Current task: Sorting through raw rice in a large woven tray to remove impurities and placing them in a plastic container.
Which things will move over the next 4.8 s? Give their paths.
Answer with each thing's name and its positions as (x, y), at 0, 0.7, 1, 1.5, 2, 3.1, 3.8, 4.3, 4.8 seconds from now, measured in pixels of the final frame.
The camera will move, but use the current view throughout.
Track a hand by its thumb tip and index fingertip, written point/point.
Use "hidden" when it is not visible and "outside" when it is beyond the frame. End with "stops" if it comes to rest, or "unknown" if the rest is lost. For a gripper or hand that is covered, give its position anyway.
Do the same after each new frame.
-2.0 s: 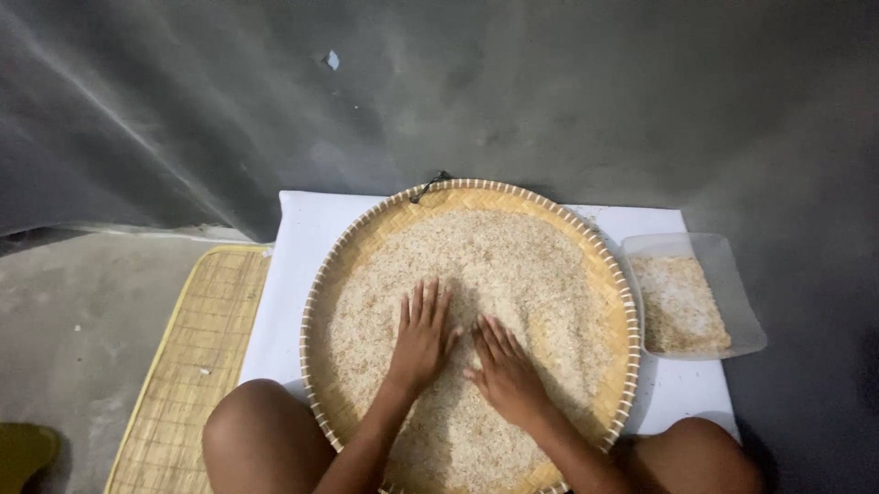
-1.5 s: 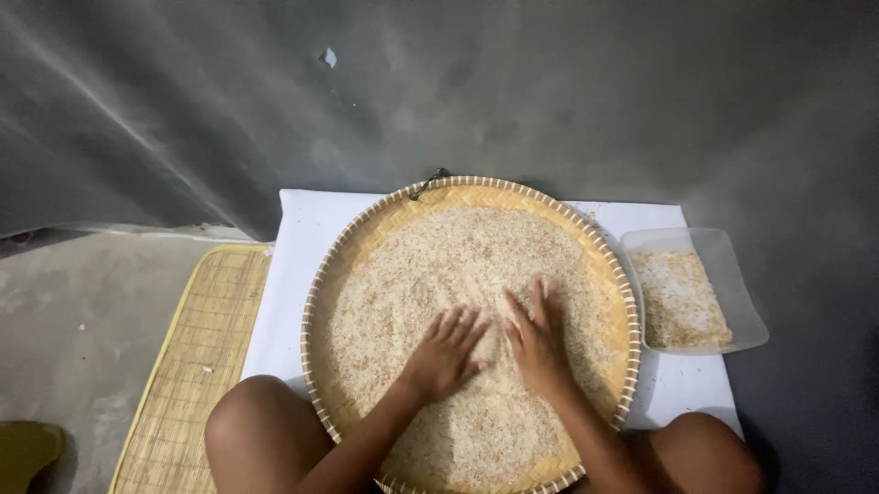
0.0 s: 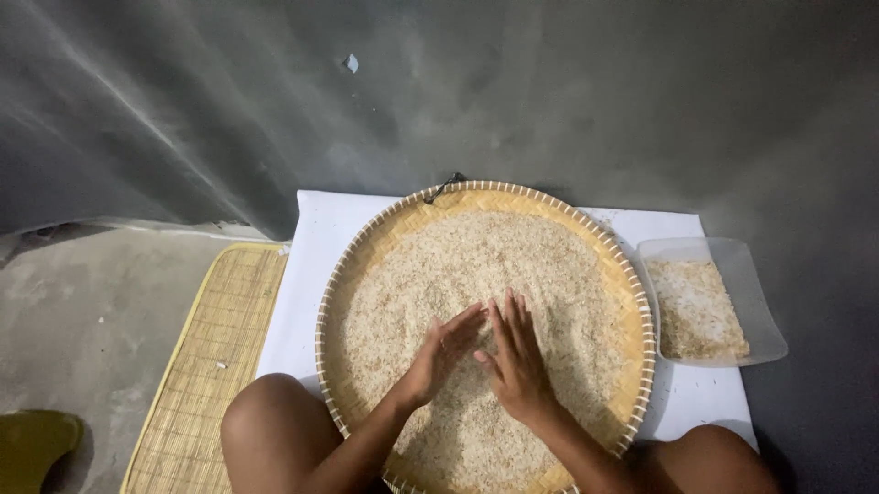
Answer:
left hand: (429, 319)/(481, 303) (410, 305)/(482, 292) (417, 311)/(475, 292) (375, 281)/(425, 262) (477, 348)/(482, 334) (456, 307)/(454, 304) (475, 324)/(473, 320) (495, 320)/(489, 322) (578, 344)/(574, 335)
right hand: (479, 346)/(494, 300) (477, 362)/(475, 313) (445, 383)/(438, 326) (480, 363)/(484, 315) (501, 328)/(498, 297) (537, 294)/(532, 292) (535, 313)/(528, 311) (519, 328)/(508, 314) (653, 294)/(648, 288)

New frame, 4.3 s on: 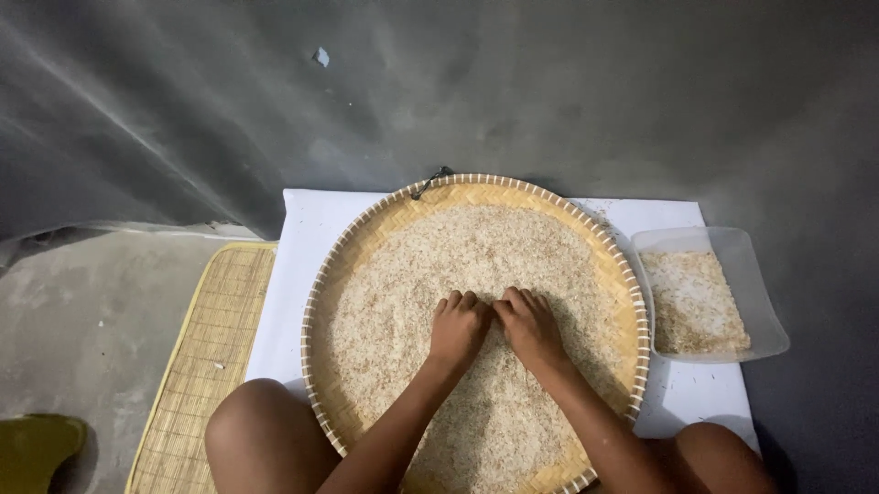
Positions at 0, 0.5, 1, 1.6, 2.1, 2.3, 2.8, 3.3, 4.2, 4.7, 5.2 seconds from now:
raw rice grains: (470, 338) (488, 323) stops
left hand: (486, 315)/(480, 317) (568, 337)/(564, 329) (529, 330)/(536, 327) (399, 301)/(419, 280) (394, 280)/(399, 279) (390, 285)/(387, 295) (409, 312)/(411, 314) (424, 302)/(426, 303) (461, 297)/(453, 288) (669, 249)/(662, 241) (542, 291)/(552, 291)
right hand: (510, 322)/(499, 308) (643, 285)/(637, 280) (599, 293)/(602, 294) (504, 291)/(504, 283) (581, 248)/(574, 253) (698, 226)/(703, 225) (702, 258)/(711, 256) (597, 269)/(597, 269) (535, 337)/(544, 339) (787, 258)/(786, 253) (604, 326)/(606, 324)

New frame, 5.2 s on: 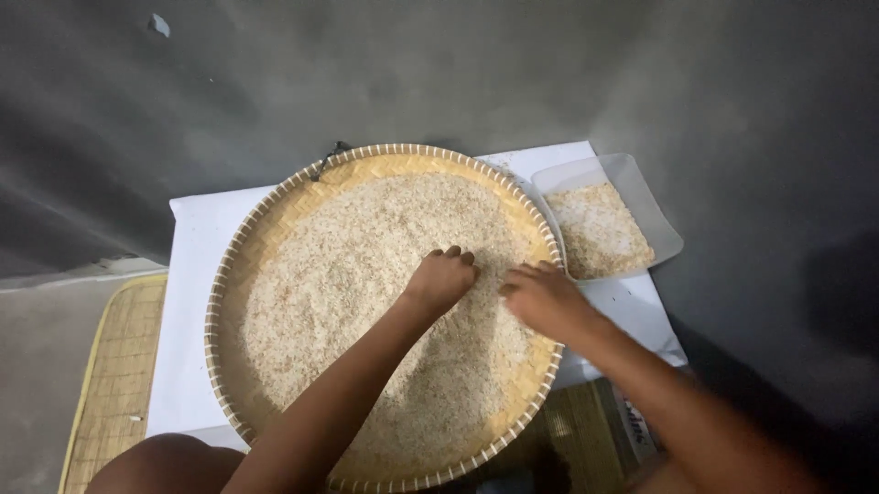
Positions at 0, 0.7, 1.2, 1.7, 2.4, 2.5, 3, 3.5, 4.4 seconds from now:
left hand: (453, 279)/(463, 277) (471, 276)/(469, 276) (537, 233)/(556, 227) (471, 240)/(481, 240) (387, 230)/(393, 225) (384, 233)/(392, 228) (336, 225)/(340, 235) (362, 241)/(362, 242) (417, 214)/(426, 202)
right hand: (511, 300)/(513, 297) (493, 297)/(494, 306) (612, 223)/(604, 210) (536, 299)/(540, 292) (517, 297)/(529, 295) (513, 295)/(527, 293) (625, 208)/(624, 215) (583, 227)/(583, 227) (579, 198)/(597, 195)

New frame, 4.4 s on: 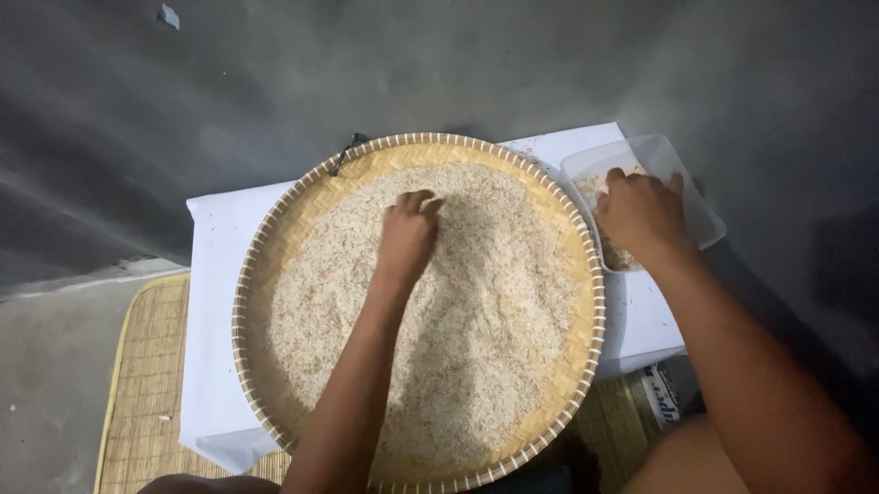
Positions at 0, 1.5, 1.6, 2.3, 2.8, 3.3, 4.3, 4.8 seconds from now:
left hand: (433, 217)/(442, 204) (446, 219)/(466, 211) (450, 221)/(469, 211) (391, 233)/(409, 210) (480, 251)/(465, 210) (541, 356)/(549, 301) (381, 306)/(395, 274) (388, 282)/(400, 278)
right hand: (599, 196)/(618, 192) (483, 225)/(475, 226) (482, 222)/(476, 229) (641, 199)/(644, 196) (569, 203)/(577, 196) (498, 235)/(501, 201) (439, 316)/(417, 312) (474, 260)/(471, 245)

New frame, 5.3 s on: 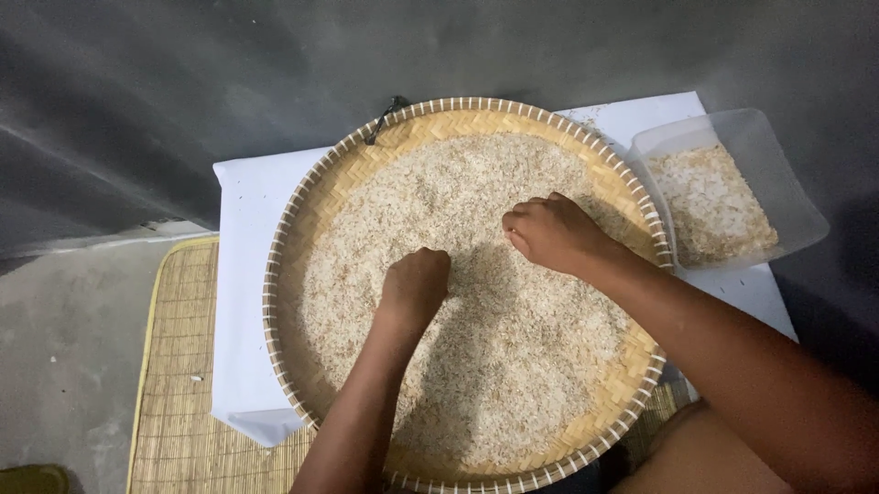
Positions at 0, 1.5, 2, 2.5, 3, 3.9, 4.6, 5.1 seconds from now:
left hand: (432, 288)/(435, 283) (625, 252)/(634, 233) (733, 216)/(686, 225) (556, 212)/(558, 188) (507, 295)/(509, 290) (639, 182)/(670, 169) (432, 249)/(427, 249) (433, 233)/(434, 232)
right hand: (515, 235)/(517, 235) (664, 152)/(669, 155) (746, 209)/(769, 221) (626, 219)/(610, 222) (591, 290)/(604, 295) (732, 196)/(735, 162) (564, 220)/(565, 220) (557, 207)/(559, 211)

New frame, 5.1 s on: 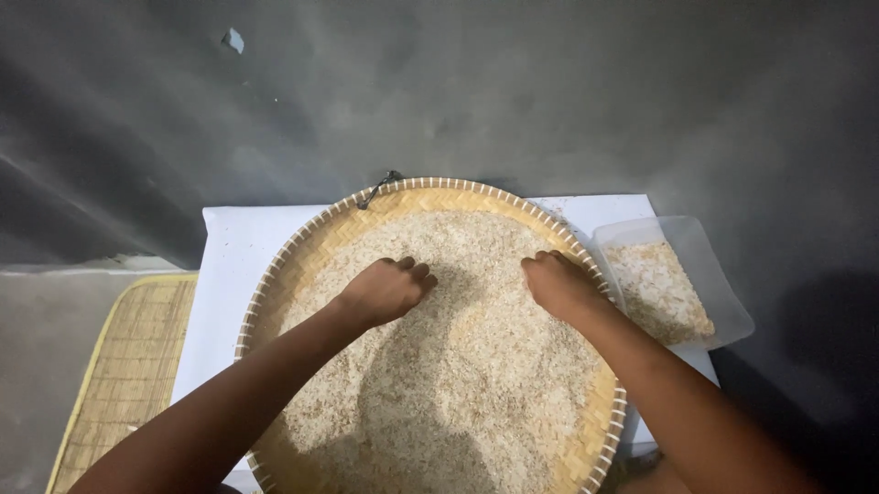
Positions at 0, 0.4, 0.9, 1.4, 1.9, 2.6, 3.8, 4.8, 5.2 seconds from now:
raw rice grains: (430, 357) (430, 357) (430, 357) (430, 357) (430, 357) (437, 362) (447, 398) stops
left hand: (415, 288)/(417, 287) (433, 292)/(437, 292) (430, 292)/(435, 286) (434, 275)/(433, 272) (430, 266)/(435, 262) (444, 338)/(471, 331) (434, 342)/(482, 346) (417, 351)/(396, 338) (433, 396)/(430, 388)
right hand: (534, 275)/(535, 279) (522, 276)/(526, 288) (505, 272)/(503, 277) (485, 280)/(482, 282) (495, 277)/(503, 271) (556, 258)/(563, 271) (453, 312)/(491, 347) (533, 331)/(555, 338) (524, 401)/(518, 394)

